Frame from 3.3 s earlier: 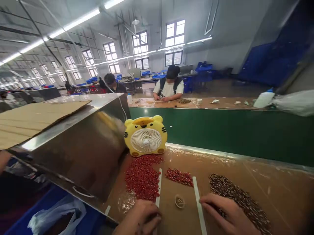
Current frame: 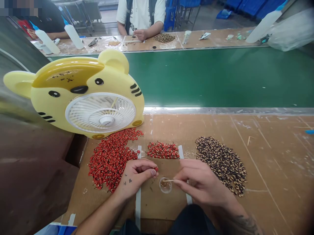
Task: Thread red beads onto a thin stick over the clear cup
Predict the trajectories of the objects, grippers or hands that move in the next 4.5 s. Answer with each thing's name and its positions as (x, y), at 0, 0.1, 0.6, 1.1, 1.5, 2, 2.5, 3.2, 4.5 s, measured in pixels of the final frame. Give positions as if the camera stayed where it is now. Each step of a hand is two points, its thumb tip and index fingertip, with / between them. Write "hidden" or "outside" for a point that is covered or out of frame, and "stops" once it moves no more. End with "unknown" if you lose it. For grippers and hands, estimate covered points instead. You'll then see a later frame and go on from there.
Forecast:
thin wooden stick: (168, 181) (172, 176) (167, 175) (168, 173) (164, 187) (170, 178) (169, 174) (166, 185) (166, 185)
red bead: (156, 170) (157, 170) (159, 175) stops
left hand: (156, 171)/(156, 168) (157, 172)/(158, 169) (161, 177)/(161, 174) (159, 174)/(160, 173) stops
right hand: (175, 179)/(178, 185) (180, 175)/(180, 181) (176, 175)/(176, 180) (178, 171)/(179, 177) (167, 185)/(174, 192) (178, 178)/(179, 184) (179, 174)/(181, 180) (203, 151)/(199, 153) (180, 163)/(175, 166)

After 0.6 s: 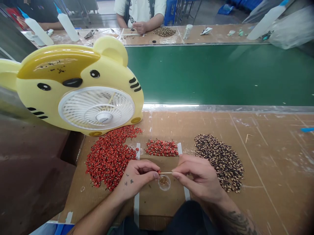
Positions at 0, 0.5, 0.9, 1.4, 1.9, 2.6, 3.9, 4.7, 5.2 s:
thin wooden stick: (166, 173) (167, 171) (163, 185) (170, 176) (168, 172) (165, 183) stops
black and gold bead: hidden hidden hidden hidden hidden hidden (174, 161) (161, 169) (160, 169)
left hand: (160, 175)/(160, 172) (158, 172)/(159, 170) (158, 171)/(158, 168) (158, 172)/(159, 170) (159, 173)/(160, 170) (157, 171)/(158, 169) (158, 172)/(160, 170) (156, 170)/(162, 169) (156, 169)/(161, 169)
right hand: (175, 173)/(175, 177) (177, 169)/(178, 175) (166, 183)/(173, 190) (178, 176)/(178, 181) (179, 172)/(181, 178) (202, 149)/(198, 150) (179, 161)/(174, 164) (164, 170)/(163, 171) (162, 170)/(162, 172)

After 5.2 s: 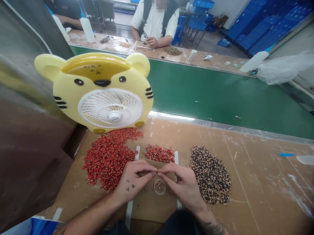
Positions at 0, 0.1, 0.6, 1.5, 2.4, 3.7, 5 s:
red bead: hidden hidden hidden hidden (147, 152) (154, 167) (157, 170)
left hand: (154, 172)/(159, 172) (154, 172)/(159, 173) (153, 171)/(158, 172) (139, 152)/(141, 152) (145, 152)/(146, 152) (154, 170)/(155, 166) (158, 174)/(157, 170)
right hand: (161, 174)/(161, 175) (160, 174)/(161, 176) (160, 173)/(160, 174) (167, 184)/(165, 184) (167, 186)/(168, 192) (172, 182)/(174, 189) (179, 170)/(178, 172)

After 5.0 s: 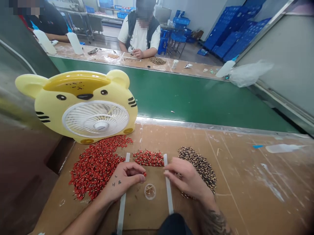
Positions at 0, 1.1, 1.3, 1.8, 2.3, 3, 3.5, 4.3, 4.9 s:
black and gold bead: (164, 171) (153, 174) (148, 172) (144, 172) (144, 175) (143, 174) (142, 171) hidden hidden
left hand: (146, 178)/(146, 174) (145, 177)/(145, 173) (144, 176)/(144, 173) (142, 175)/(146, 174) (142, 176)/(144, 174) (143, 176)/(142, 173) (139, 172)/(142, 172) (134, 157)/(137, 157) (124, 159)/(126, 162)
right hand: (166, 172)/(166, 175) (155, 176)/(152, 176) (149, 175)/(149, 175) (145, 175)/(144, 175) (147, 175)/(145, 175) (146, 175)/(144, 177) (143, 172)/(141, 173) (162, 170)/(158, 170) (154, 187)/(154, 189)

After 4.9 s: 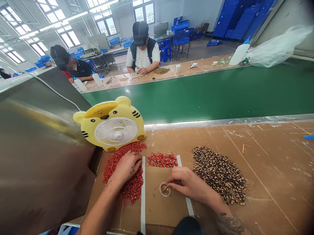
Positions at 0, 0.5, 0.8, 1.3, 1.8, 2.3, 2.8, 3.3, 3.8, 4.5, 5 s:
thin wooden stick: (165, 187) (165, 188) (165, 188) (165, 188) (165, 191) (166, 188) (165, 177) (165, 176) (169, 182) (165, 189) (165, 189)
red bead: hidden hidden (144, 158) (152, 169) (153, 175) (155, 175) (155, 173) (157, 176) (156, 175) (153, 174) (154, 175)
left hand: (140, 161)/(142, 164) (139, 161)/(143, 163) (142, 159)/(146, 159) (152, 170)/(153, 167) (153, 176)/(154, 173) (154, 177)/(155, 174) (156, 175)/(156, 173) (157, 179)/(158, 176) (156, 177)/(156, 175) (152, 175)/(152, 173) (153, 177)/(154, 174)
right hand: (168, 184)/(168, 187) (169, 186)/(169, 186) (168, 187)/(169, 190) (167, 186)/(170, 190) (166, 186)/(173, 194) (166, 186)/(175, 195) (172, 175)/(171, 181) (170, 174)/(169, 179) (172, 178)/(174, 184) (195, 182)/(190, 185) (181, 178)/(180, 182)

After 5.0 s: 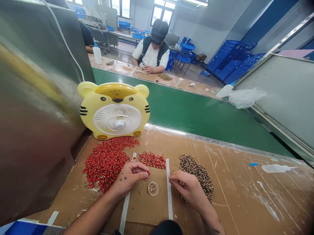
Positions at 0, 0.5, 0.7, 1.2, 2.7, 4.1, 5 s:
black and gold bead: (169, 179) (153, 174) (152, 174) (150, 172) hidden hidden hidden
red bead: hidden hidden hidden hidden hidden (144, 161) (146, 168)
left hand: (149, 175)/(148, 172) (151, 177)/(150, 174) (151, 176)/(151, 174) (150, 175)/(150, 172) (136, 161)/(139, 163) (144, 162)/(144, 161) (147, 171)/(146, 166)
right hand: (171, 180)/(169, 183) (153, 175)/(155, 176) (153, 175)/(154, 178) (153, 174)/(151, 175) (167, 172)/(164, 173) (157, 183)/(156, 185) (155, 185)/(156, 189)

